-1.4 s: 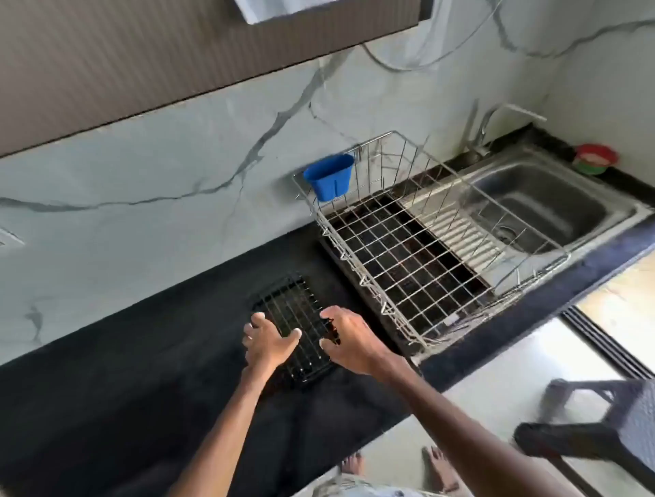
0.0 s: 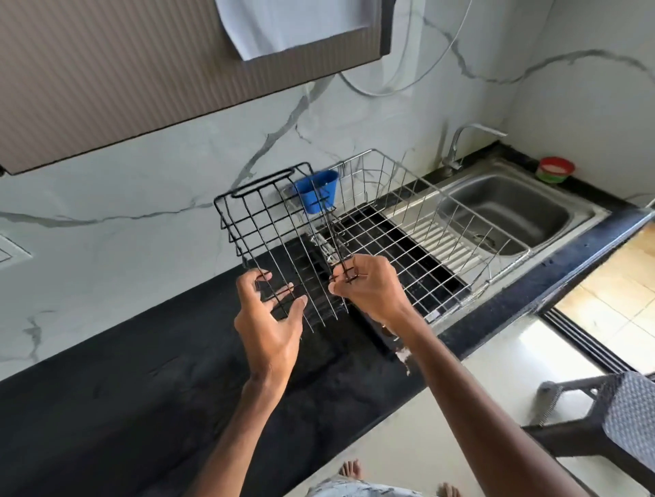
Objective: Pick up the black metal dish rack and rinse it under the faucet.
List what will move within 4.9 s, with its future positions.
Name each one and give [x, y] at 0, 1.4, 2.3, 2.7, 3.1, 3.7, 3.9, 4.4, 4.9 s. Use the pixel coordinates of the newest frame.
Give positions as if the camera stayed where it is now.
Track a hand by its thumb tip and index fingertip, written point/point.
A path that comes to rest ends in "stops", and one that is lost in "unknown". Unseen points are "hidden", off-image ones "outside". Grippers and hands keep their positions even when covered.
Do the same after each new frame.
black wire dish rack: [287, 246] [561, 129] [516, 167] [495, 192] [484, 206] [477, 208] [477, 210] [494, 206] [502, 205]
left hand: [306, 301]/[270, 278] [569, 163]/[532, 158] [495, 151]/[475, 154] [480, 181]/[483, 192] [474, 189]/[479, 198] [469, 180]/[467, 190] [472, 180]/[470, 189] [484, 180]/[480, 187] [472, 161]/[470, 169]
right hand: [332, 288]/[337, 278] [587, 169]/[599, 162] [534, 185]/[537, 177] [512, 204]/[509, 198] [493, 219]/[488, 214] [494, 212]/[485, 212] [491, 211]/[485, 212] [510, 194]/[488, 174] [503, 193]/[497, 172]

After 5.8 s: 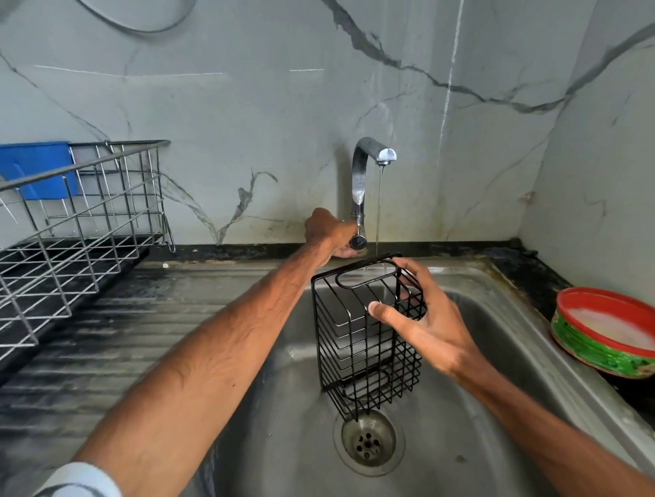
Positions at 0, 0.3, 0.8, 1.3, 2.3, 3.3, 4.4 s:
left hand: [354, 235]/[349, 236] [349, 236]/[354, 249] [353, 257]/[363, 272] [341, 249]/[334, 231] [369, 297]/[360, 279] [380, 303]/[346, 255] [365, 290]/[350, 257]
right hand: [372, 305]/[398, 253] [375, 302]/[400, 252] [384, 275]/[395, 245] [372, 276]/[387, 254] [390, 265]/[410, 257] [363, 262]/[371, 233] [334, 263]/[345, 248]

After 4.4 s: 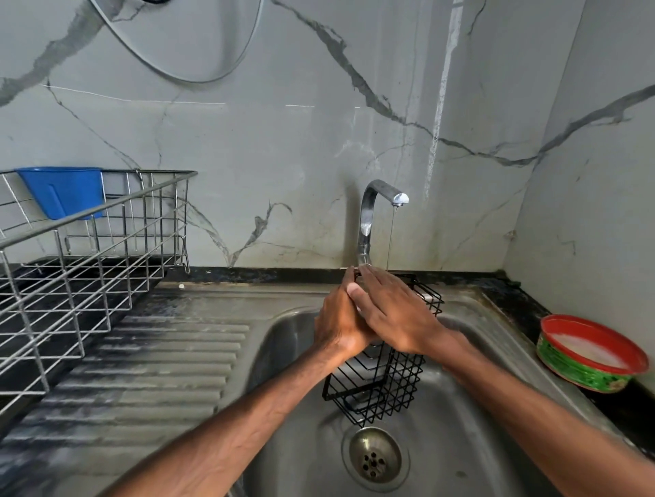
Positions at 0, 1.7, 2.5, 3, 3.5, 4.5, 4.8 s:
black wire dish rack: [383, 350] [392, 359] [392, 355] [385, 359] [387, 353] [383, 356] [400, 327]
left hand: [376, 313]/[362, 283] [357, 298]/[368, 297] [349, 292]/[366, 291] [342, 299]/[354, 292] [357, 294]/[358, 300] [350, 312]/[357, 312] [350, 304]/[358, 296]
right hand: [354, 288]/[359, 275] [378, 331]/[379, 295] [349, 265]/[351, 296] [381, 283]/[375, 288] [389, 281]/[380, 281] [396, 304]/[387, 295] [396, 282]/[390, 271]

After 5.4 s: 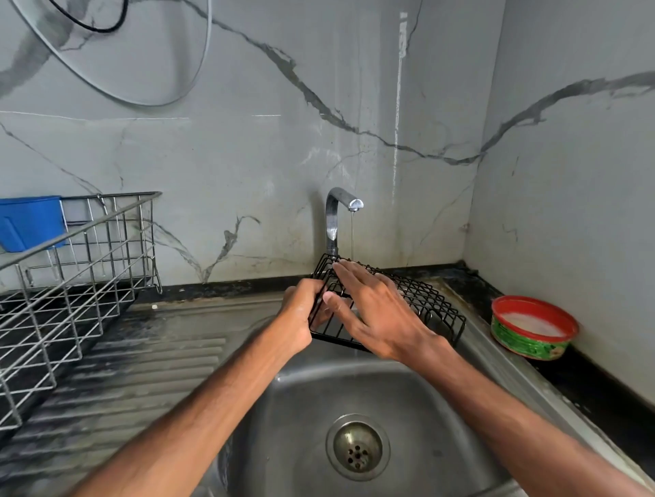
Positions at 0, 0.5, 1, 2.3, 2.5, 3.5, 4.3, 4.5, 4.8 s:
black wire dish rack: [387, 305] [387, 299] [376, 301] [364, 296] [361, 297] [334, 292] [329, 293] [336, 287] [333, 276]
left hand: [326, 294]/[333, 293] [328, 294]/[332, 290] [329, 299]/[331, 287] [313, 296]/[315, 285] [314, 295]/[316, 286] [281, 289]/[287, 274] [282, 277]/[286, 270] [283, 281]/[292, 267] [287, 276]/[286, 256]
right hand: [329, 291]/[337, 262] [329, 290]/[332, 258] [360, 263]/[361, 249] [344, 269]/[339, 253] [345, 272]/[340, 255] [336, 258]/[337, 250] [354, 273]/[368, 270] [296, 307]/[316, 258] [335, 286]/[353, 250]

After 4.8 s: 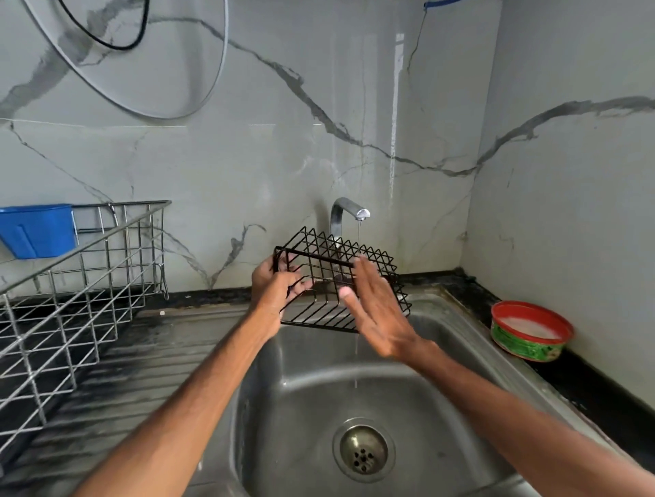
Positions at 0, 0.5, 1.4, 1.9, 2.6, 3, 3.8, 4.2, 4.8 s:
black wire dish rack: [341, 282] [351, 297] [344, 294] [331, 287] [337, 311] [342, 325] [346, 341] [342, 344] [332, 352]
left hand: [296, 283]/[296, 263] [318, 294]/[313, 262] [308, 285]/[302, 262] [295, 280]/[290, 254] [314, 297]/[311, 249] [323, 315]/[331, 260] [350, 323]/[327, 264] [346, 334]/[328, 271] [334, 333]/[330, 276]
right hand: [344, 292]/[360, 257] [337, 292]/[359, 252] [351, 284]/[380, 270] [374, 288]/[400, 290] [371, 279]/[390, 276] [349, 312]/[363, 306] [354, 316]/[361, 337] [353, 328]/[366, 314] [342, 301]/[354, 278]

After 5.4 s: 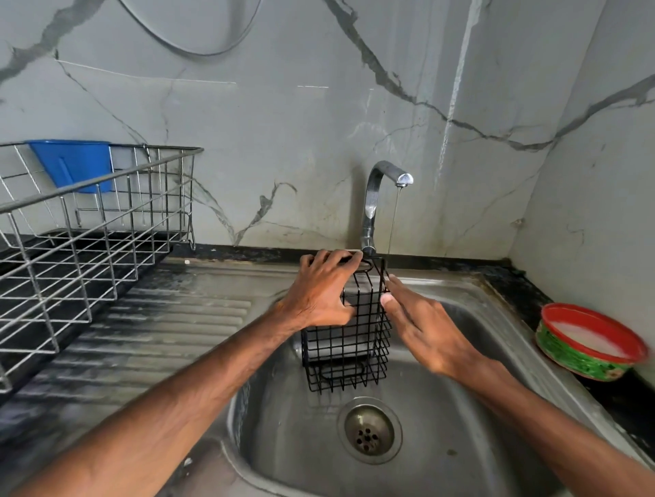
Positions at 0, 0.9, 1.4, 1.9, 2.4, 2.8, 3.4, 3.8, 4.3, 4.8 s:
black wire dish rack: [345, 323] [345, 324] [343, 322] [341, 321] [339, 320] [374, 310] [354, 297] [344, 280] [330, 272] [341, 270]
left hand: [344, 305]/[355, 248] [342, 308]/[354, 249] [339, 306]/[350, 247] [334, 304]/[345, 244] [326, 306]/[330, 247] [351, 295]/[349, 234] [337, 287]/[332, 226] [320, 271]/[311, 211] [303, 259]/[294, 210] [314, 261]/[298, 213]
right hand: [386, 299]/[383, 276] [404, 267]/[386, 284] [380, 274]/[385, 270] [376, 268]/[375, 265] [392, 286]/[379, 294] [401, 240]/[394, 228] [393, 264]/[385, 259] [404, 276]/[396, 274] [376, 288]/[386, 289] [375, 286]/[411, 285]

